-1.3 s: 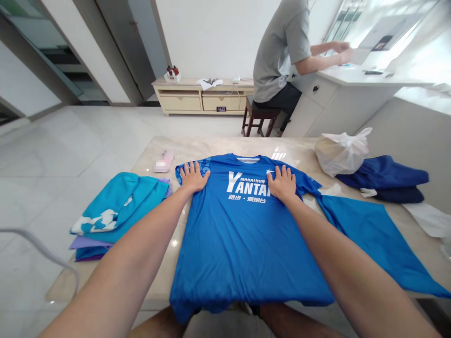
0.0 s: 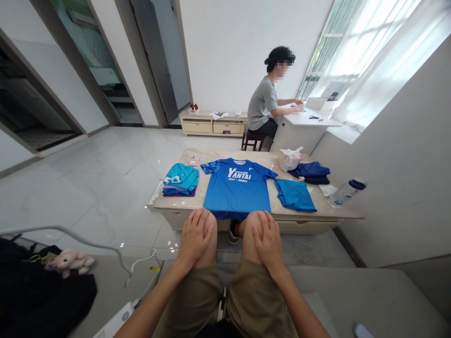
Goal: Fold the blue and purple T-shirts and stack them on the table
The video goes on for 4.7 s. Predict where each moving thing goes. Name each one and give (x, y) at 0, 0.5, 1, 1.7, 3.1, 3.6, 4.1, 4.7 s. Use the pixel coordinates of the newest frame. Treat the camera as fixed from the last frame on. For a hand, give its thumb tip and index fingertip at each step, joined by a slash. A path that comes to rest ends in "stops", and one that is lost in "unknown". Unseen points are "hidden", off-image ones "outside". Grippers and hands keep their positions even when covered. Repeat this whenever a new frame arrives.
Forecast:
left hand: (210, 225)/(210, 211) (199, 221)/(200, 211) (200, 216)/(202, 209) (193, 217)/(194, 210) (211, 252)/(225, 249) (213, 249)/(218, 252) (216, 240)/(220, 244) (219, 208)/(219, 200)
right hand: (256, 226)/(258, 212) (255, 223)/(257, 208) (234, 224)/(235, 209) (255, 225)/(257, 213) unknown

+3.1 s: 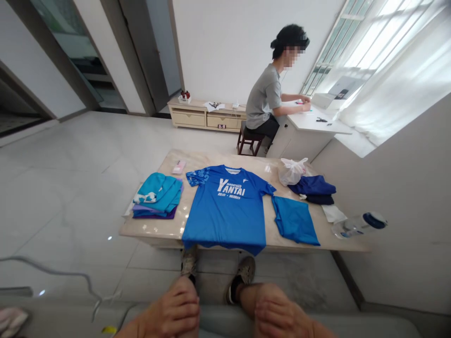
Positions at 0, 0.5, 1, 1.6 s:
left hand: (180, 335)/(201, 325) (183, 333)/(191, 333) (189, 313)/(195, 316) (201, 241)/(203, 227)

